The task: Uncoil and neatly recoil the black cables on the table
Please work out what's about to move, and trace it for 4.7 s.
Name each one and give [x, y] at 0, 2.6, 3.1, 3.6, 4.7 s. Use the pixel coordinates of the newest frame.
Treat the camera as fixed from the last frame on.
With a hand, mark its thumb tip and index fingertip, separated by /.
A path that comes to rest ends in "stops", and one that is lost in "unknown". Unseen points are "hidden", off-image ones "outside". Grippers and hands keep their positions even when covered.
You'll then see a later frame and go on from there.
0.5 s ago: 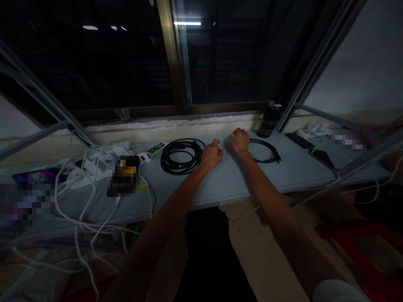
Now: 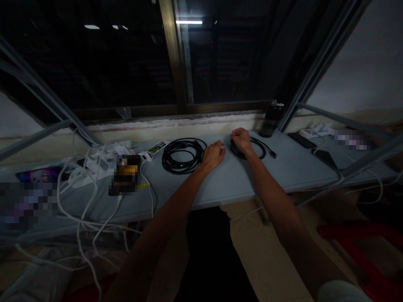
thin black cable: [251, 148] [245, 161] [263, 177] [284, 195] [238, 142]
left hand: [225, 149]/[225, 147] [164, 108]/[151, 113] [224, 98]/[219, 102] [251, 211]/[238, 200] [216, 132]/[216, 135]

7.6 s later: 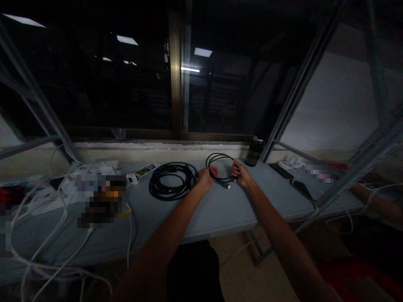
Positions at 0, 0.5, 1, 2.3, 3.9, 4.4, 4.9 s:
thin black cable: [221, 168] [221, 166] [221, 167] [222, 168] [222, 169] [178, 162] [174, 171]
left hand: [212, 167]/[212, 167] [210, 165]/[212, 166] [210, 168]/[208, 165] [211, 165]/[211, 166] [202, 162]/[209, 163] [212, 166]/[218, 169] [213, 163]/[216, 168]
right hand: [232, 158]/[236, 165] [233, 157]/[238, 167] [235, 155]/[239, 167] [230, 159]/[236, 167] [238, 155]/[235, 167] [165, 174]/[171, 174] [191, 160]/[196, 164]

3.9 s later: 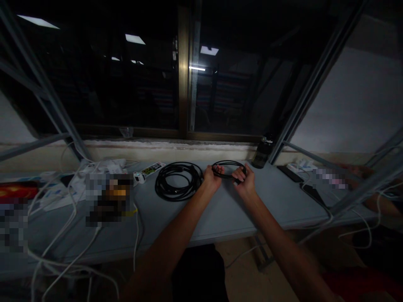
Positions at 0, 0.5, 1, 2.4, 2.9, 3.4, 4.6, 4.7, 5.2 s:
thin black cable: [229, 170] [184, 162] [181, 171] stops
left hand: [208, 162]/[216, 164] [219, 167]/[225, 170] [220, 164]/[223, 169] [223, 164]/[224, 169] stops
right hand: [247, 157]/[244, 169] [172, 174]/[178, 174] [197, 161]/[203, 165] [229, 154]/[230, 163] [228, 155]/[230, 163] unknown

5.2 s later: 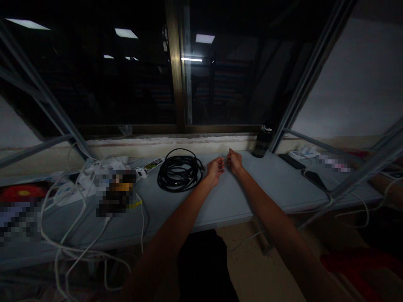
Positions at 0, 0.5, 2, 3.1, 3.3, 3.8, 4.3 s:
thin black cable: [181, 164] [181, 164] [181, 164] [184, 163] [188, 159] stops
left hand: [222, 156]/[223, 160] [222, 156]/[223, 160] [223, 155]/[224, 160] [198, 184]/[191, 176] [203, 174]/[198, 167] [210, 167]/[208, 158] [215, 185]/[222, 187]
right hand: [229, 144]/[231, 155] [229, 144]/[231, 155] [228, 145]/[230, 155] [203, 160]/[203, 156] [203, 162]/[200, 155] [206, 157]/[205, 158] [225, 151]/[227, 152]

